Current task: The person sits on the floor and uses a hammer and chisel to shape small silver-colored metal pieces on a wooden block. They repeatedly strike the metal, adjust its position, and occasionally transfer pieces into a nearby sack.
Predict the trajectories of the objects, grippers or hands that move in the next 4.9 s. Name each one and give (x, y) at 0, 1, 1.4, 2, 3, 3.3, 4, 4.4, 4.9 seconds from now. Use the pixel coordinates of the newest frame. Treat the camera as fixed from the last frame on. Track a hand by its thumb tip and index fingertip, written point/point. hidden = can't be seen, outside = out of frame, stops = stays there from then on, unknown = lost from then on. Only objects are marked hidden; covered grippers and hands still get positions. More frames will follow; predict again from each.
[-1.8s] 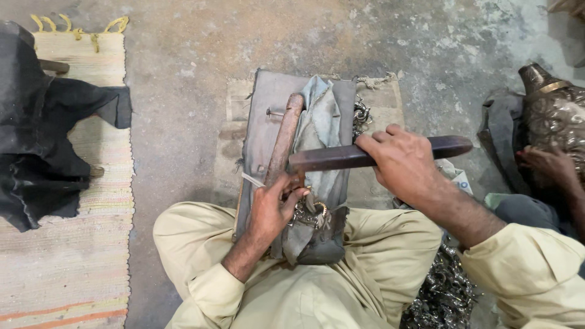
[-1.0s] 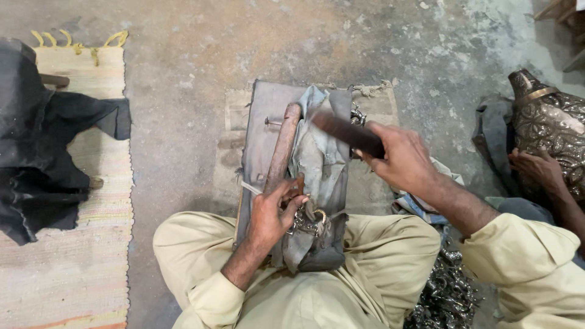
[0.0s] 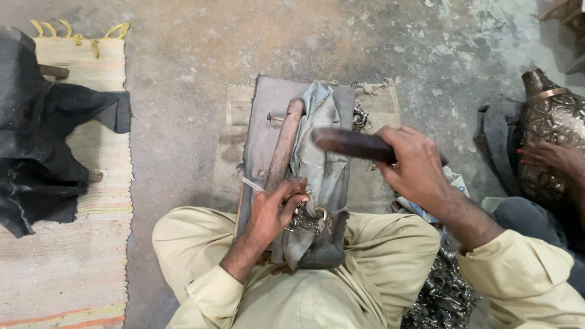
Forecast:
dark wooden mallet bar: (377, 148) (365, 190) (379, 190) (379, 191) (384, 175) (383, 190) (381, 192) (368, 237) (387, 226)
small orange-brown chisel: (303, 188) (316, 188) (315, 189) (315, 188) (314, 190) (313, 191) (297, 169) (323, 202) (322, 203)
left hand: (302, 196)/(300, 182) (310, 200)/(320, 177) (308, 203)/(314, 182) (312, 202)/(316, 182) (307, 202)/(315, 183) (307, 203)/(316, 184) (302, 184)/(304, 166) (317, 215)/(329, 195) (315, 214)/(325, 198)
right hand: (379, 161)/(377, 142) (361, 211)/(366, 199) (375, 195)/(377, 181) (371, 193)/(374, 177) (377, 194)/(379, 178) (383, 194)/(381, 179) (374, 211)/(381, 202) (354, 245)/(355, 235) (375, 236)/(387, 214)

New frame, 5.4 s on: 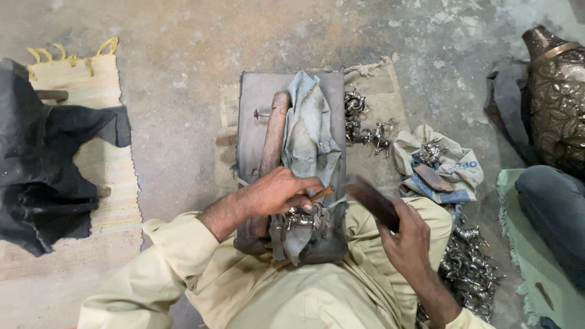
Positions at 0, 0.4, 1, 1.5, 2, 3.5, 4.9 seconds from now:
dark wooden mallet bar: (384, 211) (381, 211) (384, 215) (387, 223) (357, 191) (352, 135) (346, 147)
small orange-brown chisel: (318, 196) (319, 196) (318, 198) (312, 197) (274, 195) (280, 195) (269, 185)
left hand: (312, 208)/(319, 190) (311, 209)/(320, 191) (310, 209)/(319, 194) (305, 205)/(314, 190) (288, 202)/(278, 193) (294, 199)/(280, 188) (282, 193)/(271, 181)
right hand: (379, 220)/(390, 198) (376, 218)/(385, 200) (381, 225)/(384, 204) (385, 233)/(385, 208) (356, 202)/(352, 180) (346, 142)/(328, 131) (356, 159)/(344, 139)

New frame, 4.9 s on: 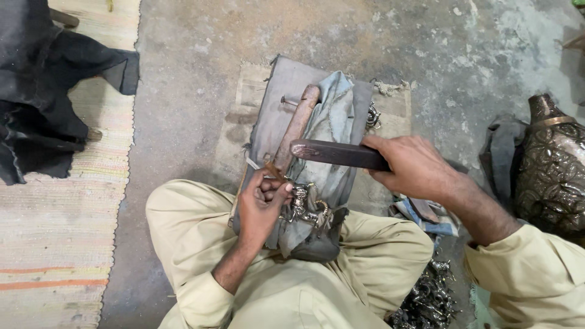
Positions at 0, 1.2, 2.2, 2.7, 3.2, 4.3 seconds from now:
dark wooden mallet bar: (366, 158) (372, 146) (380, 154) (378, 155) (368, 160) (379, 186)
small orange-brown chisel: (277, 175) (302, 173) (304, 176) (306, 173) (308, 169) (317, 180)
left hand: (288, 186)/(279, 172) (305, 186)/(297, 166) (306, 190)/(300, 169) (308, 188)/(303, 166) (308, 186)/(308, 160) (313, 192)/(321, 170)
right hand: (372, 172)/(367, 150) (379, 163)/(367, 144) (377, 164)/(371, 141) (377, 163)/(374, 147) (359, 183)/(360, 170) (373, 190)/(378, 176)

